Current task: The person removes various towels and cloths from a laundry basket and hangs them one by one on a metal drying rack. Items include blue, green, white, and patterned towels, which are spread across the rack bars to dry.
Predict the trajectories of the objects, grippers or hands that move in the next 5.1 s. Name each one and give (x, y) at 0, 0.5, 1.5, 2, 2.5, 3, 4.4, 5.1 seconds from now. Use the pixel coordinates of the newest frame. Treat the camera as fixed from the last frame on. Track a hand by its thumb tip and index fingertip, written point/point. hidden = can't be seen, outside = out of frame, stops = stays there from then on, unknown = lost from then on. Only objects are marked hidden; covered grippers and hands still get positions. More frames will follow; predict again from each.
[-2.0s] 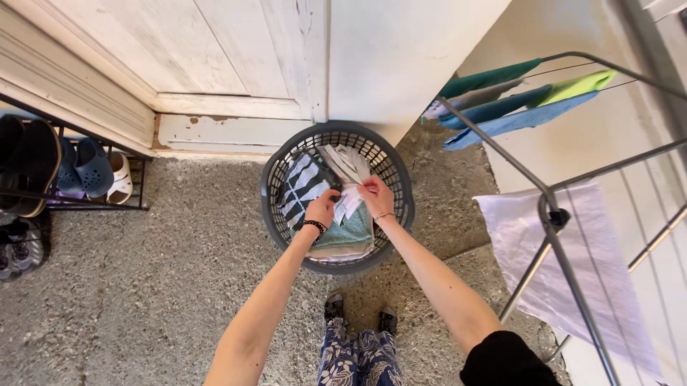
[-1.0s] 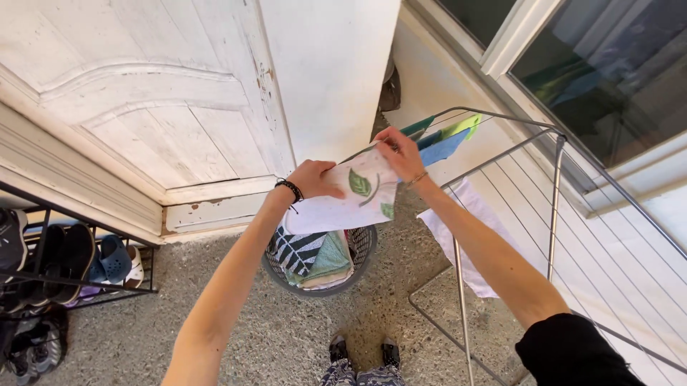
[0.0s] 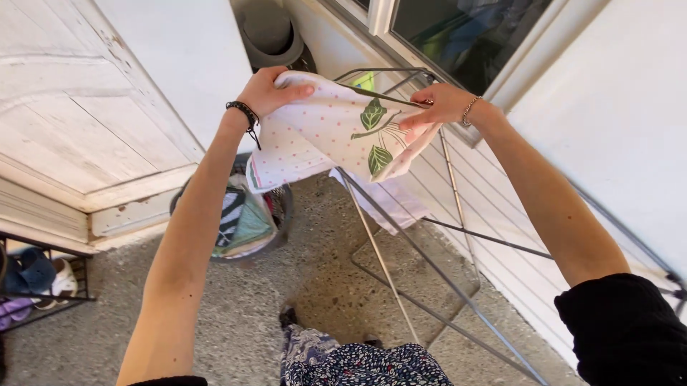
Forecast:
white floral cloth with pink dots: (338, 131) (400, 156) (553, 246) (682, 309) outside outside (661, 380) (623, 375)
left hand: (313, 90)/(286, 91) (321, 129)/(320, 124) (447, 158)/(415, 188) (611, 227)/(578, 233) outside outside outside/(595, 337) (590, 372)/(623, 371)
right hand: (401, 125)/(431, 111) (471, 125)/(495, 128) (607, 161)/(617, 178) outside outside outside outside (633, 334)/(642, 311)

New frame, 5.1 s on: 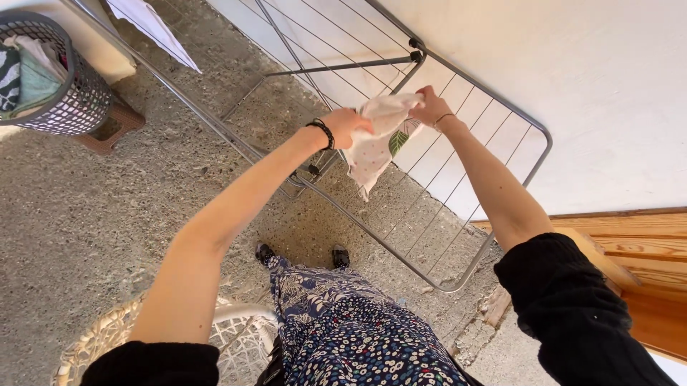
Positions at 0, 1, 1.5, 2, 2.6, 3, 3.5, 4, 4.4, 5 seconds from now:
white floral cloth with pink dots: (378, 139) (390, 135) (393, 146) (392, 158) (380, 192) (380, 192) (380, 192) hidden hidden hidden
left hand: (347, 141)/(375, 134) (368, 182)/(364, 180) (358, 203)/(353, 203) (361, 210)/(355, 209) (282, 169)/(281, 169) (232, 270)/(232, 274) (204, 301)/(200, 311) (173, 299)/(179, 305) (141, 214)/(146, 217) (72, 147)/(78, 151)
right hand: (404, 113)/(416, 94) (428, 107)/(433, 102) (429, 96)/(431, 93) (424, 113)/(421, 105) (344, 153)/(345, 148) (280, 260)/(283, 258) (267, 248)/(273, 250) (253, 226)/(262, 227) (161, 161)/(171, 162) (71, 110)/(78, 111)

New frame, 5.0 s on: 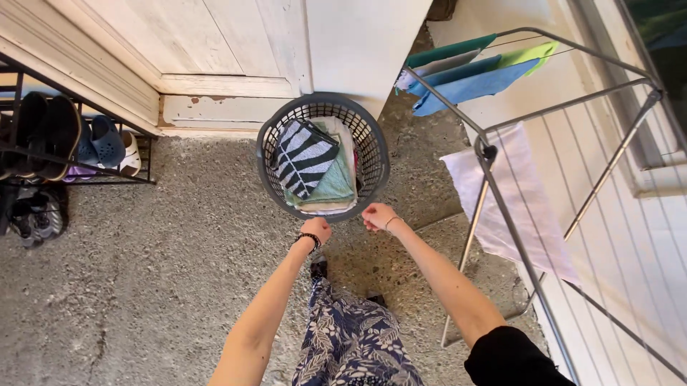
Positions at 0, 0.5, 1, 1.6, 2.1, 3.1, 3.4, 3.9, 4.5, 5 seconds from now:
dark leaf-patterned towel: (306, 159) (306, 159) (292, 144) (308, 154) (346, 101) (491, 29) outside outside outside outside
left hand: (328, 229)/(326, 231) (309, 169)/(307, 164) (303, 159)/(302, 143) (296, 156)/(302, 143) (305, 95)/(303, 84) outside outside outside outside (667, 29)/(640, 2)
right hand: (363, 216)/(363, 215) (331, 162)/(332, 154) (319, 155)/(319, 146) (321, 148)/(321, 139) (367, 82)/(369, 67) (602, 42)/(603, 49) outside outside outside outside

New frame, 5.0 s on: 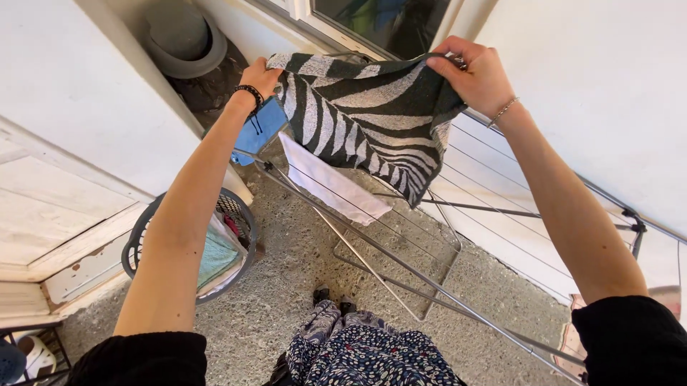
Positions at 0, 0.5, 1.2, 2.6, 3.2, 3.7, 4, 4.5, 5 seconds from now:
dark leaf-patterned towel: (365, 118) (363, 117) (373, 136) (343, 146) (329, 165) (329, 181) (330, 189) (331, 181) (328, 171)
left hand: (280, 67)/(266, 60) (275, 57)/(260, 50) (304, 82)/(288, 93) (289, 99)/(279, 92) (292, 137)/(290, 121) (303, 148)/(290, 122) (289, 142)/(284, 142) (274, 138)/(272, 135) (261, 139)/(262, 137)
right hand: (431, 60)/(434, 63) (426, 61)/(430, 65) (447, 96)/(450, 101) (437, 145)/(432, 152) (393, 188)/(398, 177) (388, 215)/(407, 224) (397, 229)/(401, 231) (400, 212)/(405, 211) (400, 211)/(401, 210)

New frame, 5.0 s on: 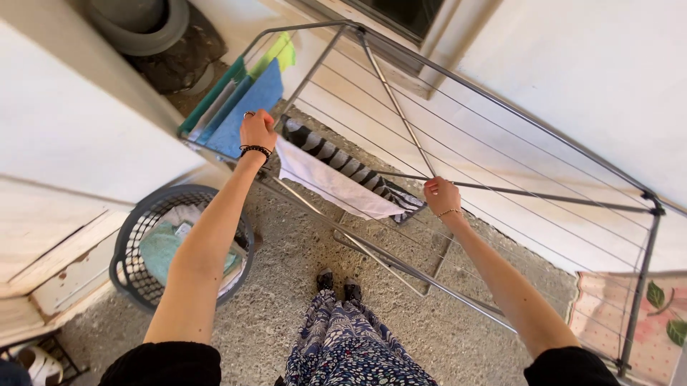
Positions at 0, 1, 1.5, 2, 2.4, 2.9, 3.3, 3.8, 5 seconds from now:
light green towel: (166, 252) (166, 252) (166, 252) (166, 252) (164, 262) (121, 275) (81, 281) outside (70, 211)
left hand: (269, 126)/(270, 123) (232, 319)/(235, 315) (201, 300)/(204, 299) (199, 261)/(203, 259) (197, 248)/(197, 247) (178, 262)/(151, 249) (180, 262)/(169, 249) (133, 257)/(124, 246) outside
right hand: (425, 189)/(424, 187) (285, 270)/(282, 268) (242, 259)/(242, 255) (212, 234)/(212, 232) (205, 222)/(209, 215) (177, 246)/(178, 241) (149, 230)/(148, 226) (85, 117)/(82, 110) (310, 2)/(339, 10)

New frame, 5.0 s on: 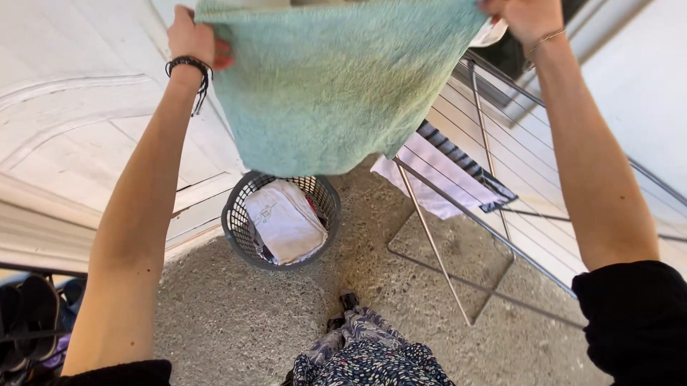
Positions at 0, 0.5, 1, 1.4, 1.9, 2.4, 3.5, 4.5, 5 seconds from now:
light green towel: (333, 84) (494, 95) (566, 143) (596, 167) (629, 191) (606, 217) (549, 211) (489, 235) (481, 257)
left hand: (198, 36)/(201, 21) outside (492, 29)/(492, 39) (507, 55)/(497, 59) (503, 93)/(527, 79) (513, 125)/(497, 132) (491, 127)/(473, 118) (449, 178)/(437, 175) (439, 206)/(432, 197)

